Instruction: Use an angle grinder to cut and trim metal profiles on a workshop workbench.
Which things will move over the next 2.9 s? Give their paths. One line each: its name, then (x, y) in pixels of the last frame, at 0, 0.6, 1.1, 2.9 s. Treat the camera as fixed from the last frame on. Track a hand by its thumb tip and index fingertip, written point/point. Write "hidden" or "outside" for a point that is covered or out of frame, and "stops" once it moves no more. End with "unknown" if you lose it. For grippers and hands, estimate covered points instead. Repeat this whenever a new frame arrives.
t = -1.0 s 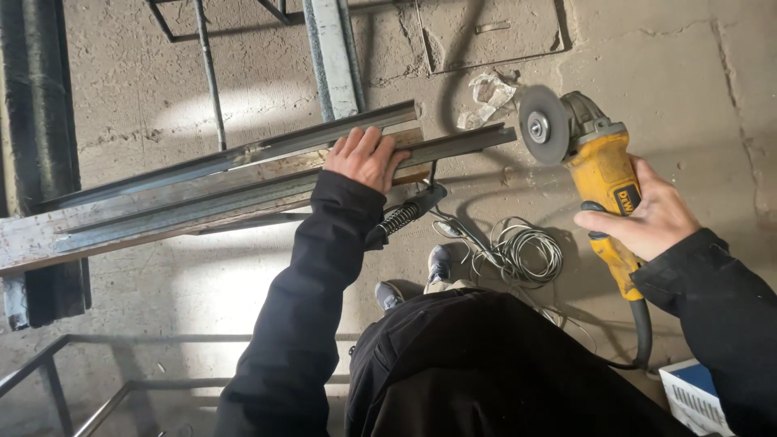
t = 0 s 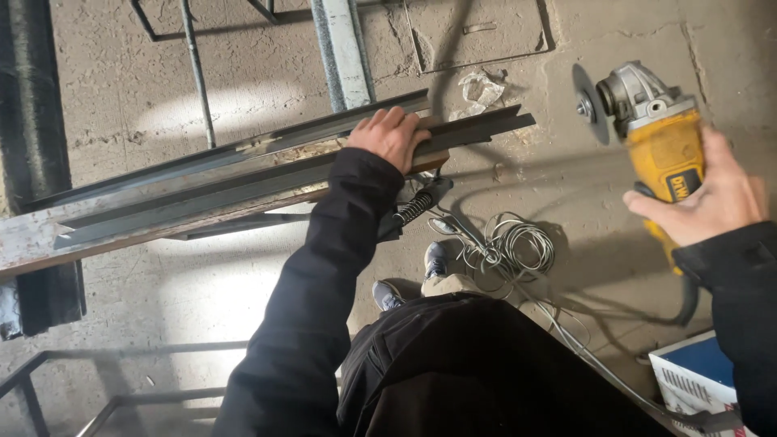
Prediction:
yellow angle grinder: (662, 152) (614, 65) (601, 73) (598, 112)
grey metal profile with notched end: (300, 176) (316, 169) (327, 180) (351, 180)
left hand: (426, 132)/(412, 124) (418, 139)/(399, 135) (413, 156)/(387, 153) (430, 152)/(408, 147)
right hand: (634, 201)/(688, 133) (625, 103)/(653, 29) (619, 61)/(595, 46) (600, 136)/(582, 144)

